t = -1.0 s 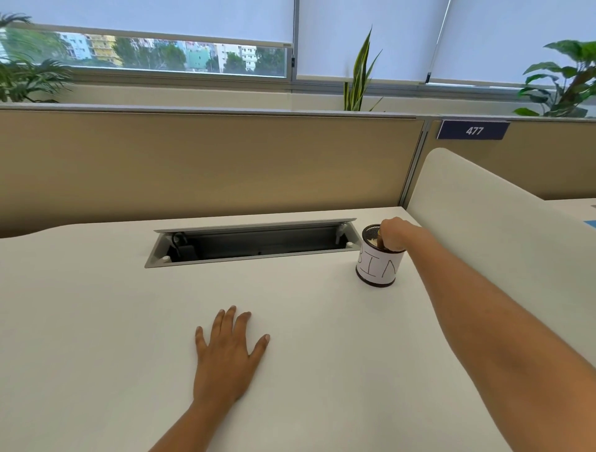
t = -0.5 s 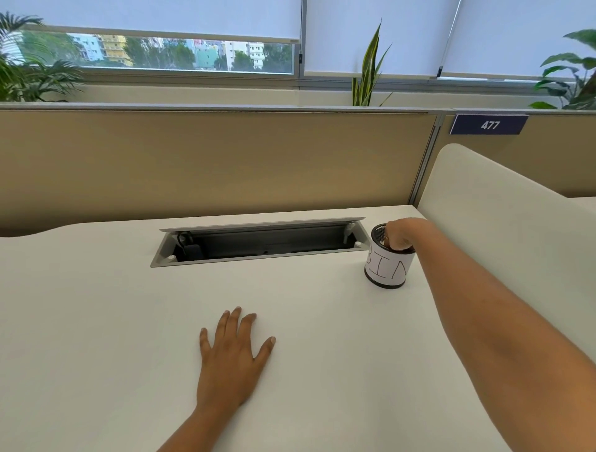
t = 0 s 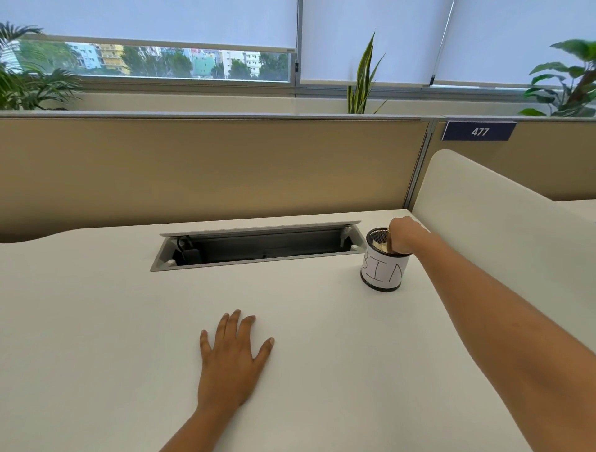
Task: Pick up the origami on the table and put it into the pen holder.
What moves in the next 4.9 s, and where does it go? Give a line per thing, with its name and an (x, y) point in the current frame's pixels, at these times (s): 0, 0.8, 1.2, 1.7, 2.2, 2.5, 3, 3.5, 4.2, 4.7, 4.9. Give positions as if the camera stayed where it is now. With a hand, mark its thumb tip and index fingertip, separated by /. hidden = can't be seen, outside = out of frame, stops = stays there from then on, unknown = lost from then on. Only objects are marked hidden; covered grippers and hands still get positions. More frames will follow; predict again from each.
beige paper origami: hidden hidden hidden outside outside outside outside outside (39, 397) (290, 316) (353, 268)
left hand: (267, 340)/(253, 313) (256, 346)/(242, 319) (172, 429)/(155, 387) outside outside outside outside outside outside (178, 402)/(194, 392) (238, 381)/(235, 369)
right hand: (395, 241)/(396, 237) (321, 324)/(332, 302) (222, 377)/(250, 338) outside outside outside outside outside (25, 403)/(20, 397) (296, 325)/(292, 295) (364, 282)/(361, 262)

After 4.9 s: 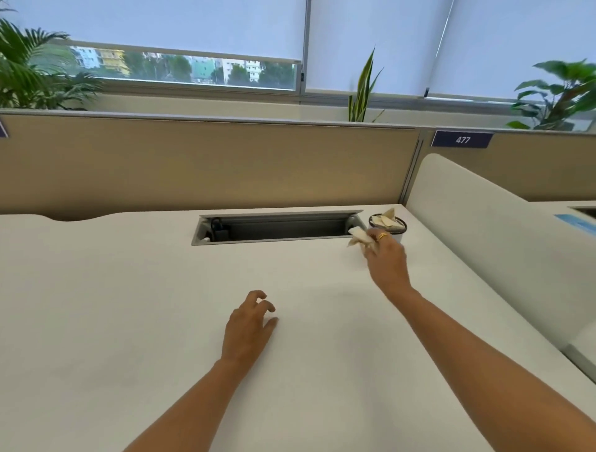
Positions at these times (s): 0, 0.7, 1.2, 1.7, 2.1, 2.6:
beige paper origami: (360, 238) (380, 221) hidden hidden hidden hidden
left hand: (274, 318)/(271, 310) (282, 300)/(275, 288) stops
right hand: (368, 246)/(366, 232) (392, 223)/(381, 219) (386, 223)/(379, 225) (380, 224)/(384, 225) (386, 224)/(381, 226) (389, 220)/(379, 218)

